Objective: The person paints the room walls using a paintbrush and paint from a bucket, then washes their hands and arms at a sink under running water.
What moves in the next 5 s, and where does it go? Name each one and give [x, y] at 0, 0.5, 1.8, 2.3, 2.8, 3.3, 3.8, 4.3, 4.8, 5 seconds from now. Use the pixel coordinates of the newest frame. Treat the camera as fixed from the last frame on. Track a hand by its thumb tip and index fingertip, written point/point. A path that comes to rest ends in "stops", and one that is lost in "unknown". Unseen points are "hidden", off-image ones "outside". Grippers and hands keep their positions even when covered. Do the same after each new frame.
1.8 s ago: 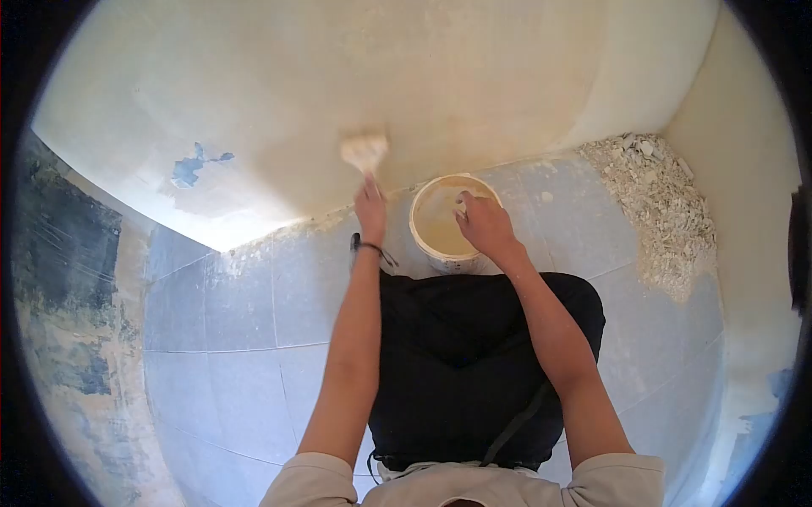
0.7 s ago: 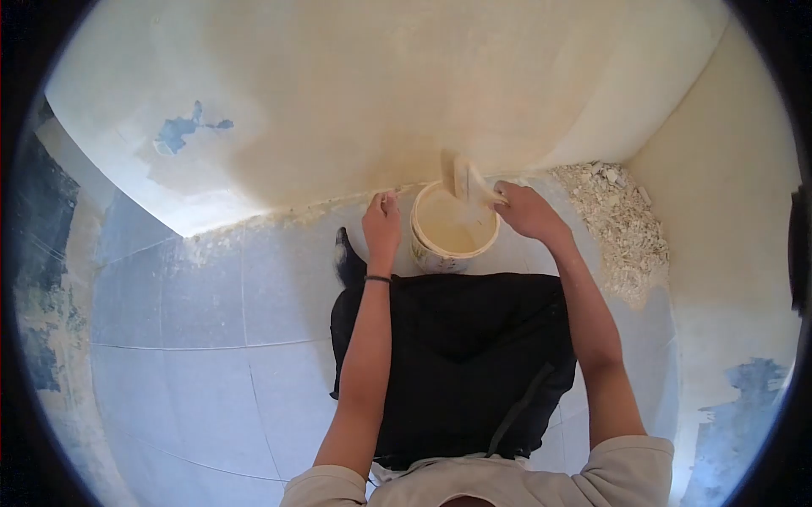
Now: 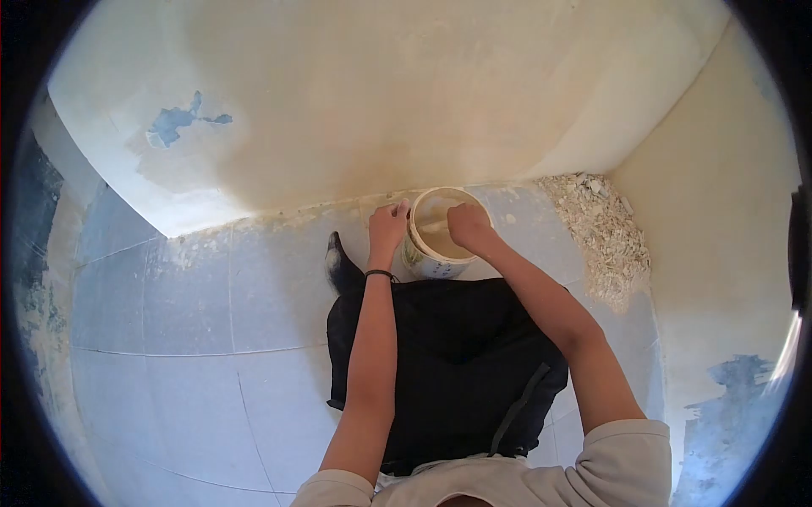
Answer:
wide paintbrush: [438, 226] [451, 228] [465, 194] [486, 124] [446, 121] [482, 118] [491, 145] [560, 168] [490, 171] [515, 182]
right hand: [456, 224]/[458, 223] [465, 233]/[476, 240] [488, 213]/[494, 208] [504, 145]/[511, 142] [450, 156]/[456, 154] [497, 151]/[502, 146] [494, 170]/[499, 171] [557, 185]/[557, 186] [506, 188]/[507, 184] [523, 192]/[526, 196]

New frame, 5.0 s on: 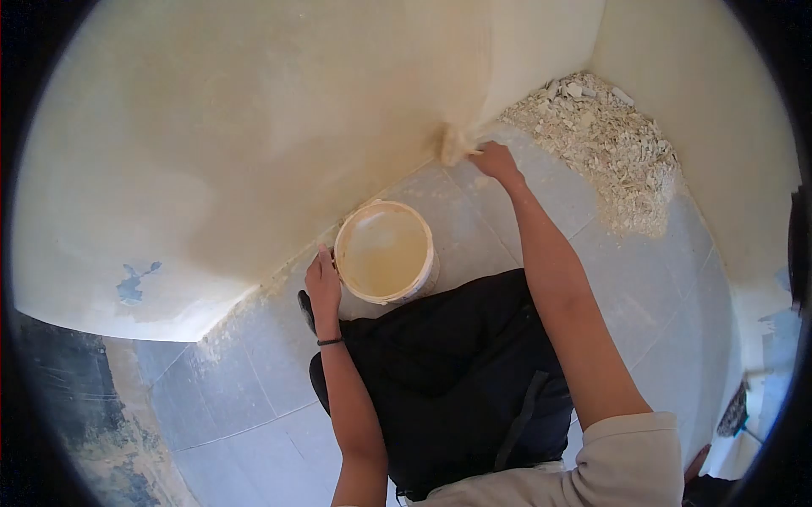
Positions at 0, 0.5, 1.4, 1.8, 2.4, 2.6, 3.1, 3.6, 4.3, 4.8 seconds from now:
wide paintbrush: [455, 146] [446, 154] [486, 116] [491, 45] [487, 131] [501, 83] [505, 123] [461, 134] outside hidden
left hand: [322, 247]/[334, 250] [322, 241]/[335, 245] [324, 236]/[338, 241] [319, 243]/[335, 248] [318, 240]/[336, 244] [316, 241]/[336, 245] [316, 243]/[335, 245] [321, 237]/[336, 242] [310, 254]/[328, 255] [305, 255]/[323, 257]
right hand: [469, 154]/[479, 154] [448, 165]/[460, 164] [495, 121]/[500, 137] [514, 71]/[504, 84] [499, 133]/[502, 147] [516, 98]/[517, 111] [502, 135]/[507, 141] [456, 150]/[467, 154] outside unknown

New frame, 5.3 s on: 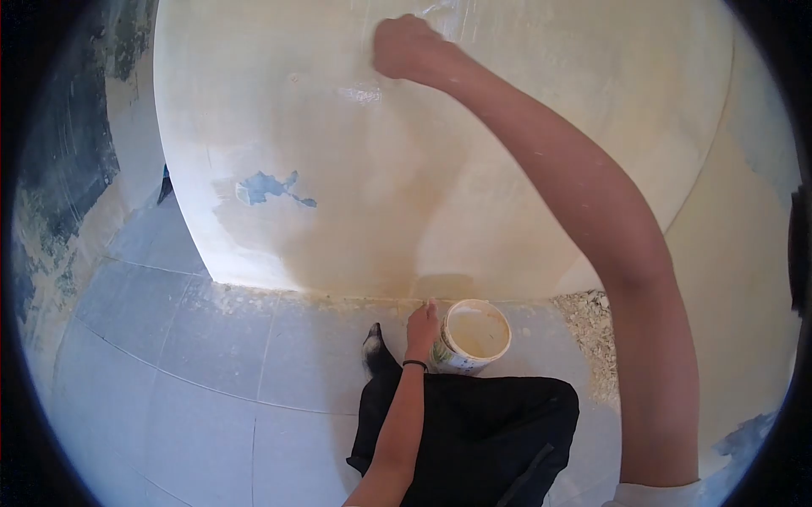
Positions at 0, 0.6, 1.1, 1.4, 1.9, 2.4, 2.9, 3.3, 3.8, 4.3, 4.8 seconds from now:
wide paintbrush: [554, 81] [522, 65] [522, 113] [507, 233] [469, 332] [472, 330] [464, 332] [363, 306] [137, 342] hidden hidden
small white paint bucket: [473, 336] [473, 336] [473, 336] [473, 336] [473, 336] [473, 336] [467, 331] [372, 291] [102, 267] hidden hidden
left hand: [434, 301]/[433, 313] [426, 301]/[423, 311] [442, 314]/[434, 321] [454, 329]/[434, 327] [392, 322]/[380, 329] [460, 313]/[440, 328] [444, 317]/[434, 320] [339, 284]/[332, 288] unknown
right hand: [390, 54]/[397, 53] [551, 84]/[562, 78] [538, 138]/[542, 135] [529, 260]/[536, 254] [479, 332]/[487, 325] [483, 328]/[489, 322] [475, 330]/[480, 325] [374, 300]/[377, 296] [163, 307]/[189, 277] unknown

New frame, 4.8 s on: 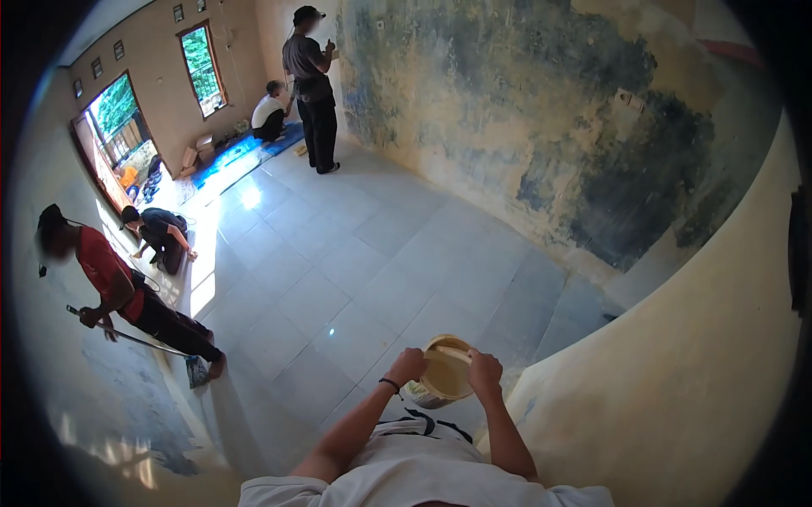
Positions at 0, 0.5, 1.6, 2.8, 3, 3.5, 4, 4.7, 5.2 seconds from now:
wide paintbrush: [453, 354] [479, 325] [561, 245] [659, 199] [672, 180] [637, 154] [681, 208] [645, 187] [639, 194]
small white paint bucket: [443, 371] [481, 334] [552, 260] [624, 226] [615, 217] [584, 215] [543, 233] stops
left hand: [427, 361]/[417, 364] [462, 332]/[456, 339] [543, 243]/[536, 244] [617, 213]/[612, 215] [609, 207]/[605, 209] [586, 209]/[580, 211] [554, 237]/[543, 234] [547, 226]/[540, 227] [555, 236]/[540, 234]
right hand: [471, 362]/[471, 357] [492, 334]/[490, 343] [563, 252]/[562, 255] [659, 204]/[660, 209] [665, 185]/[666, 187] [642, 168]/[641, 169] [674, 213]/[676, 214] [649, 199]/[649, 200] [629, 196]/[634, 199]

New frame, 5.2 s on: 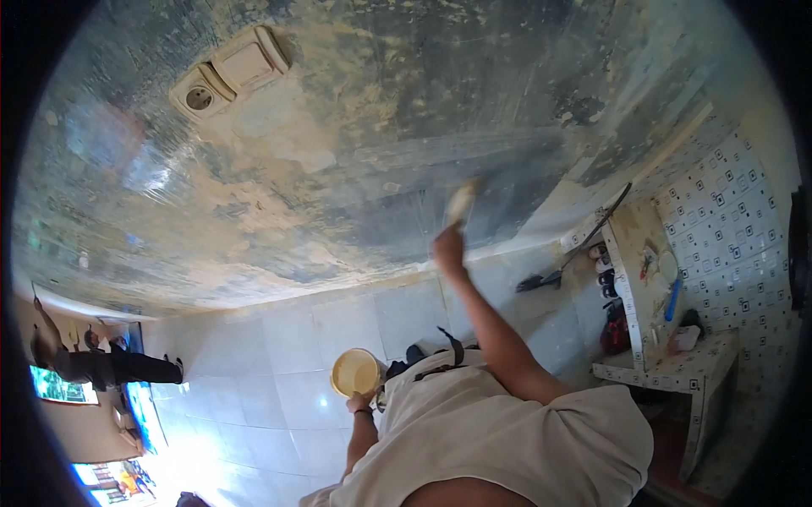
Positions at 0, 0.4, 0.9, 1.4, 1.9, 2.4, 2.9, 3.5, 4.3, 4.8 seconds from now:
wide paintbrush: [462, 202] [360, 223] [526, 70] [498, 79] [474, 68] [431, 19] [383, 111] [323, 150] [241, 206] [441, 142]
small white paint bucket: [358, 374] [354, 388] [356, 368] [358, 352] [365, 356] [359, 355] [350, 366] [347, 375] [348, 383] [345, 369]
left hand: [375, 389]/[358, 394] [371, 405]/[355, 409] [372, 387]/[354, 388] [372, 376]/[355, 373] [371, 369]/[360, 375] [363, 368]/[356, 376] [361, 382]/[349, 385] [354, 386]/[348, 393] [348, 394]/[348, 404] [354, 386]/[343, 390]
right hand: [442, 233]/[458, 222] [387, 244]/[390, 231] [571, 51]/[569, 44] [524, 146]/[528, 111] [524, 54]/[528, 49] [490, 92]/[476, 38] [440, 111]/[435, 98] [368, 185]/[365, 153] [264, 227]/[272, 211] [469, 179]/[480, 173]

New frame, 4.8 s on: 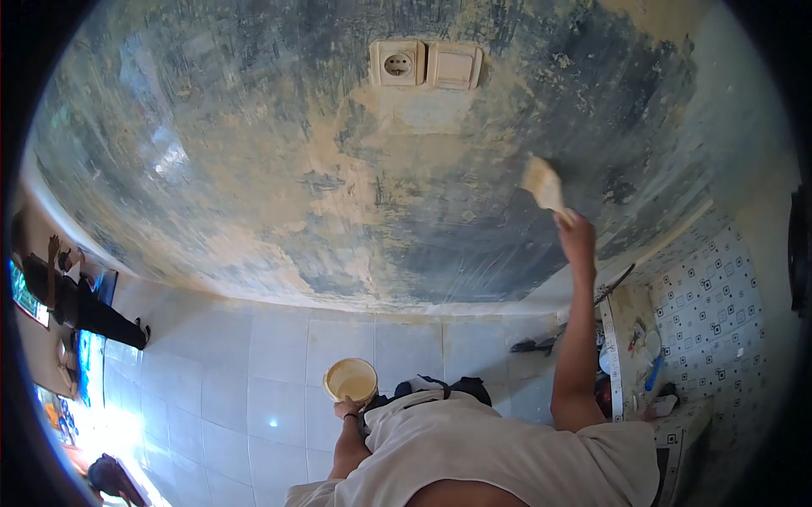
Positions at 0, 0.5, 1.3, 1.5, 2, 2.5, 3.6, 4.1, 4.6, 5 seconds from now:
wide paintbrush: [544, 185] [438, 137] [550, 153] [602, 189] [422, 190] [547, 303] [529, 335] [526, 322] [536, 339] [569, 292]
small white paint bucket: [351, 382] [348, 382] [339, 392] [344, 382] [368, 377] [410, 375] [529, 337] [525, 330] [506, 330] [510, 329]
left hand: [357, 400]/[343, 403] [350, 396]/[342, 403] [337, 401]/[334, 413] [357, 400]/[341, 403] [377, 403]/[360, 400] [404, 395]/[398, 402] [515, 340]/[508, 344] [507, 331]/[499, 334] [486, 331]/[477, 333] [489, 330]/[482, 333]
right hand: [559, 215]/[564, 214] [439, 176]/[446, 173] [565, 185]/[568, 191] [597, 207]/[601, 213] [451, 217]/[457, 213] [560, 312]/[565, 311] [535, 343]/[538, 341] [532, 332]/[538, 335] [548, 352]/[547, 361] [575, 315]/[577, 318]

